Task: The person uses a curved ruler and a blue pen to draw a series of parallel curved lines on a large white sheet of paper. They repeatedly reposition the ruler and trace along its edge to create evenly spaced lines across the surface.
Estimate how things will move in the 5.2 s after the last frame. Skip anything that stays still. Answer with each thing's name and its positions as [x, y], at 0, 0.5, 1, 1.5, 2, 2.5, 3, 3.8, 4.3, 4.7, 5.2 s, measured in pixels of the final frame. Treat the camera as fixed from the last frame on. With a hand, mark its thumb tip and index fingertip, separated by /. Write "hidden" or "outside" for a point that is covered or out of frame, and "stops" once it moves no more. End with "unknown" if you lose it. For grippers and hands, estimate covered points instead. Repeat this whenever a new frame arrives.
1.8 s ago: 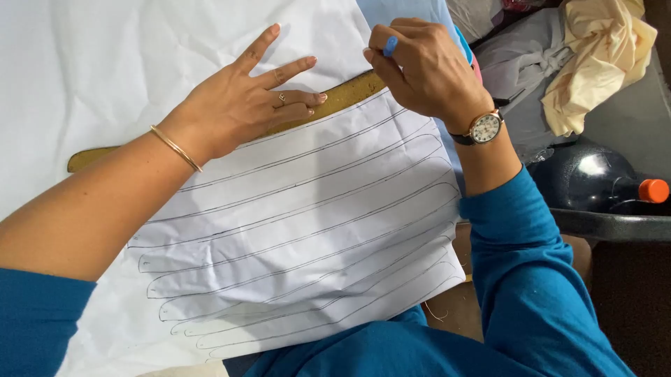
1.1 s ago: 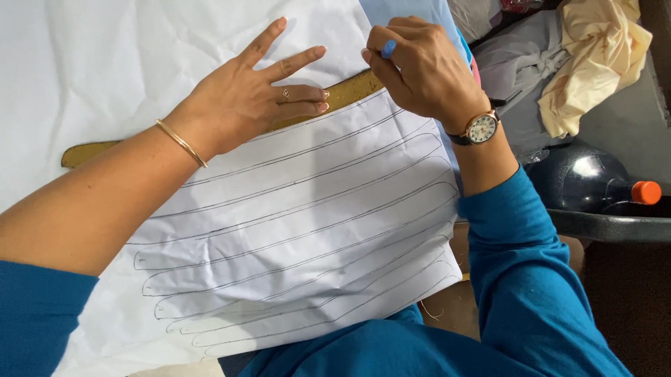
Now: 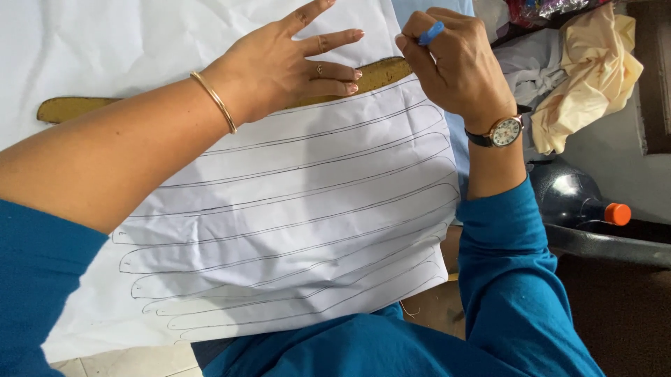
blue pen: [429, 36] [442, 27] [448, 19] [441, 17] [441, 17] [442, 15] [438, 16] [440, 16] [431, 21] [431, 21] [437, 20]
right hand: [401, 34]/[417, 51] [416, 28]/[426, 50] [424, 27]/[433, 47] [418, 20]/[423, 37] [417, 26]/[424, 43] [417, 19]/[422, 39] [415, 26]/[424, 46] [416, 20]/[425, 40] [409, 30]/[419, 51] [409, 29]/[423, 50] [413, 25]/[423, 43]

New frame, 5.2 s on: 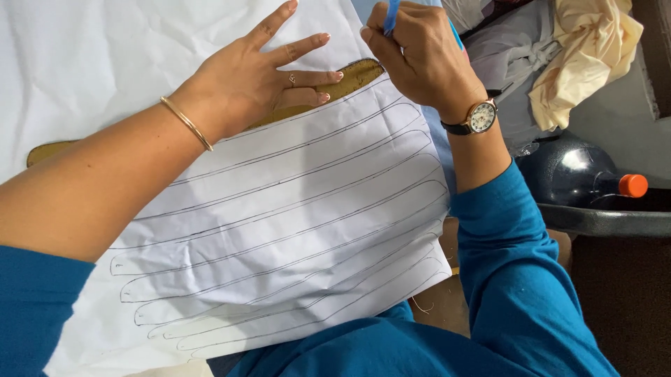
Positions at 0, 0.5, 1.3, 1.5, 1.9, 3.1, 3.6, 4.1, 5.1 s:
mustard-brown curved ruler: [278, 115] [275, 115] [275, 116] [276, 116] [273, 115] [263, 117] stops
blue pen: [390, 20] [388, 22] [389, 26] [385, 40] [402, 29] [377, 51] [368, 60] [351, 86] [354, 82]
right hand: [367, 28]/[381, 44] [367, 33]/[384, 50] [367, 37]/[382, 53] [360, 46]/[377, 60] [371, 35]/[386, 56] [347, 59]/[356, 70] [335, 68]/[347, 81] [314, 93]/[324, 100] [315, 90]/[328, 96]

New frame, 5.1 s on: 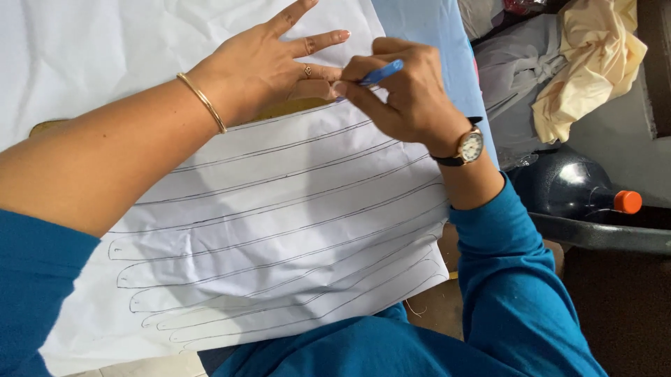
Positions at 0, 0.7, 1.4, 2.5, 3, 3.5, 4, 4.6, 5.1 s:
mustard-brown curved ruler: [275, 110] [279, 109] [184, 34] outside outside outside outside [154, 81] [189, 57]
blue pen: [375, 76] [448, 31] outside [11, 66] [40, 77] [45, 77] [43, 64] outside [386, 10]
left hand: [254, 83]/[347, 101] [249, 82]/[342, 98] [12, 67]/outside outside [2, 95]/outside [1, 95]/outside outside [63, 95]/[64, 64] [156, 81]/[107, 40]
right hand: [336, 82]/[347, 90] outside/[463, 32] outside outside [26, 115]/[10, 115] [32, 113]/[16, 116] [33, 106]/[17, 106] outside [345, 27]/outside

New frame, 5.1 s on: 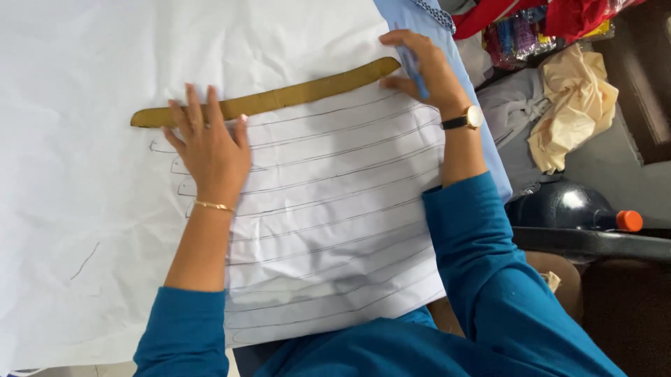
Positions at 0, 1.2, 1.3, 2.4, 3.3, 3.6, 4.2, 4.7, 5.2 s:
mustard-brown curved ruler: [268, 101] [273, 107] [275, 108] stops
blue pen: [411, 69] [397, 78] [399, 76] [422, 63] stops
left hand: [241, 118]/[212, 90] [288, 143]/[268, 109] [293, 146]/[269, 110] [293, 147]/[271, 113] [293, 148]/[272, 113] [294, 148]/[272, 114] [293, 147]/[272, 113] [297, 146]/[288, 114] [294, 146]/[288, 116]
right hand: [381, 80]/[384, 43] [383, 69]/[399, 62] [384, 74]/[404, 63] [398, 77]/[430, 43] [398, 79]/[431, 47] stops

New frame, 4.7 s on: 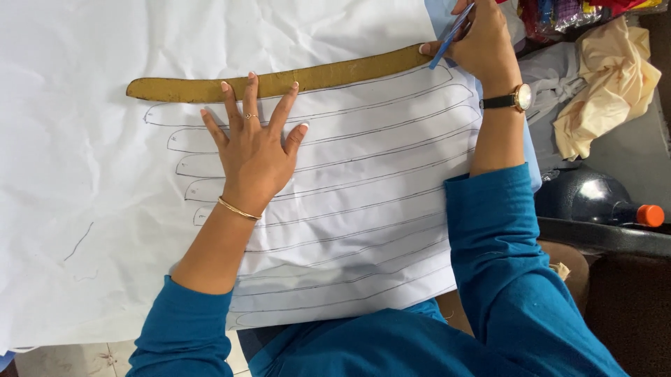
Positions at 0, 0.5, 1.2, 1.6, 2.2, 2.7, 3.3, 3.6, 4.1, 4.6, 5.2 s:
blue pen: [452, 35] [453, 34] [454, 35] [452, 37] [453, 38] [453, 38] [452, 36] [452, 37] [454, 38] [454, 35] [420, 11]
left hand: [304, 125]/[295, 87] [301, 124]/[294, 90] [301, 123]/[293, 89] [305, 121]/[297, 85] [305, 121]/[297, 85] [305, 121]/[296, 83] [304, 123]/[297, 88] [304, 121]/[297, 89] [310, 121]/[305, 79] stops
right hand: [421, 49]/[461, 14] [420, 51]/[460, 14] [424, 51]/[462, 15] [423, 50]/[462, 17] [424, 52]/[463, 16] [425, 51]/[463, 16] [423, 51]/[460, 15] [424, 49]/[461, 16] [425, 51]/[464, 16] [427, 44]/[462, 13] outside/[377, 27]

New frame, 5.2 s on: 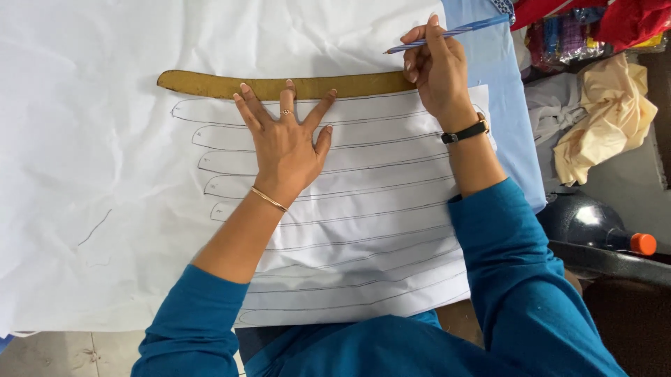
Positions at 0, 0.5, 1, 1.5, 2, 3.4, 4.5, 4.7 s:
mustard-brown curved ruler: [309, 88] [303, 91] [348, 87] [349, 88] [343, 87] [361, 89] [359, 87] [347, 88]
blue pen: [448, 34] [381, 49] [176, 47] [159, 52] [155, 59] [175, 68] [169, 54] [157, 58]
left hand: [329, 124]/[335, 90] [325, 125]/[331, 93] [326, 128]/[322, 110] [325, 129]/[317, 106] [326, 129]/[313, 110] [323, 127]/[322, 113] [324, 129]/[321, 112] [325, 132]/[312, 101]
right hand: [435, 16]/[406, 45] [358, 47]/[347, 60] [149, 64]/[155, 69] [140, 72]/[150, 76] [138, 75]/[147, 82] [163, 85]/[173, 90] [163, 77]/[176, 86] [156, 82]/[153, 85]

